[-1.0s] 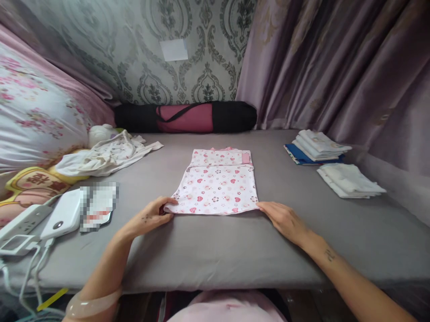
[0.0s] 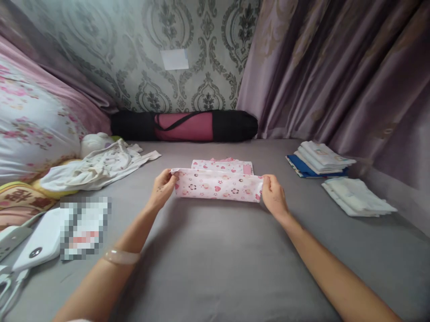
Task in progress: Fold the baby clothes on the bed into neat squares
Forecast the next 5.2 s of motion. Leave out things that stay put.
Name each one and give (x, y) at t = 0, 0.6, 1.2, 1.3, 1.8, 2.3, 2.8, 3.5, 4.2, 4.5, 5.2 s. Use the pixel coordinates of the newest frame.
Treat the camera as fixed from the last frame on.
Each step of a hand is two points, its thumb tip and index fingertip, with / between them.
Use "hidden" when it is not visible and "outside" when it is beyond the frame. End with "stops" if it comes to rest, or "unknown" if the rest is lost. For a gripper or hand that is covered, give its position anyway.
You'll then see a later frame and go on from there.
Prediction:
pink heart-print baby garment: (218, 182) (219, 172) stops
left hand: (180, 172)/(179, 175) (188, 157)/(189, 157) (192, 157)/(190, 162) (192, 158)/(190, 164) (191, 176)/(186, 182) (192, 181)/(186, 184) (184, 177)/(183, 179) (210, 169)/(206, 161) (208, 169)/(196, 162) (201, 172)/(194, 164) (192, 178)/(191, 171)
right hand: (266, 177)/(260, 178) (253, 157)/(252, 157) (250, 159)/(251, 161) (250, 160)/(252, 164) (257, 174)/(257, 181) (253, 185)/(255, 189) (254, 178)/(256, 182) (215, 172)/(217, 163) (238, 168)/(239, 162) (241, 168)/(245, 162) (236, 170)/(240, 162)

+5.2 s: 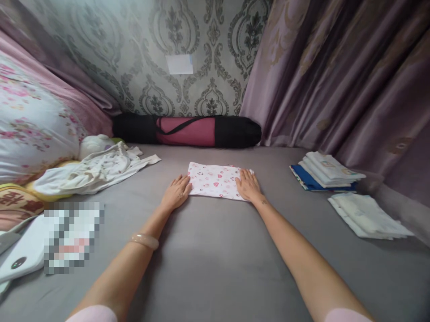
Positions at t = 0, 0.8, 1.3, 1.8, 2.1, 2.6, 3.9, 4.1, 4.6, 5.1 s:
left hand: (190, 185)/(190, 178) (188, 184)/(190, 178) (188, 184)/(190, 179) (186, 182)/(190, 178) (183, 181)/(187, 177) (180, 178)/(183, 174) (191, 186)/(191, 179) (191, 186)/(191, 179) (190, 186)/(186, 180) (194, 184)/(187, 187)
right hand: (237, 180)/(241, 171) (218, 179)/(218, 171) (202, 176)/(204, 167) (197, 173)/(200, 166) (192, 176)/(193, 168) (186, 172)/(189, 165) (220, 175)/(227, 166) (229, 175)/(236, 167) (251, 177)/(253, 175) (249, 182)/(254, 182)

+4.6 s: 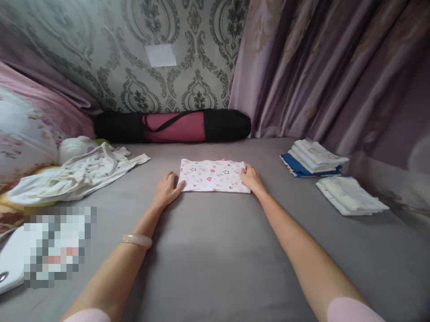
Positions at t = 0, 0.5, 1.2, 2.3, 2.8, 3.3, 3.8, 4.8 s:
pink heart-print baby garment: (214, 175) (214, 176) (226, 207) (223, 207) (204, 207) (199, 204) stops
left hand: (183, 182)/(179, 177) (186, 180)/(180, 183) (189, 212)/(181, 211) (227, 207)/(225, 188) (214, 218)/(210, 202) (170, 214)/(179, 213) (179, 218)/(177, 207) (177, 218)/(181, 210)
right hand: (243, 169)/(245, 166) (241, 173)/(246, 173) (258, 202)/(262, 196) (248, 192)/(241, 186) (199, 184)/(202, 176) (179, 201)/(187, 187) (187, 193)/(181, 185) (198, 191)/(191, 181)

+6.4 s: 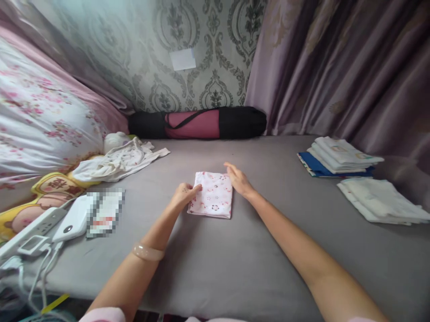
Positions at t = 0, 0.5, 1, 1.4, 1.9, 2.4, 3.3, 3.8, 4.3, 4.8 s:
pink heart-print baby garment: (212, 194) (213, 193) (215, 183) (216, 176) (225, 182) (222, 181) (222, 181) (222, 181) (221, 182) (226, 180)
left hand: (202, 187)/(196, 196) (208, 184)/(202, 187) unknown
right hand: (227, 168)/(221, 165) (252, 167)/(242, 168) (255, 166)/(243, 169) (253, 168)/(243, 170) (254, 166)/(246, 171) (258, 167)/(247, 170) (255, 166)/(245, 171) (249, 167)/(241, 173) (237, 179)/(237, 175) (238, 177)/(240, 172)

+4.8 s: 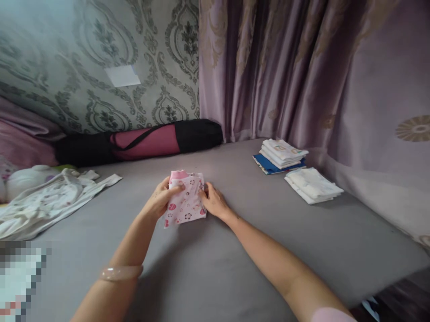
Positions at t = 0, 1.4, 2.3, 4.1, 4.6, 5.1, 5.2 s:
pink heart-print baby garment: (186, 198) (253, 203) (320, 180) hidden hidden hidden hidden
left hand: (186, 188)/(183, 179) (182, 201)/(180, 196) (182, 203)/(180, 198) (182, 201)/(182, 197) (166, 207)/(171, 204) (73, 215)/(85, 206) (47, 216)/(57, 203)
right hand: (200, 191)/(203, 184) (256, 189)/(256, 187) (322, 167)/(319, 165) unknown

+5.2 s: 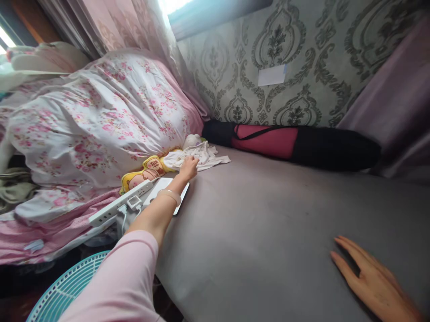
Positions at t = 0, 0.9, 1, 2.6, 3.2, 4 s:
cream printed baby top: (200, 155) (205, 150) (209, 146) (281, 195) (308, 216) (305, 215)
left hand: (195, 168)/(200, 162) (203, 138)/(200, 142) (207, 135)/(202, 138) (261, 165)/(257, 168) (269, 169)/(268, 176) (274, 183)/(270, 190)
right hand: (337, 254)/(336, 241) (333, 257)/(332, 241) (333, 257)/(332, 241) (325, 185)/(325, 181) (357, 196)/(346, 200) (352, 196)/(348, 200)

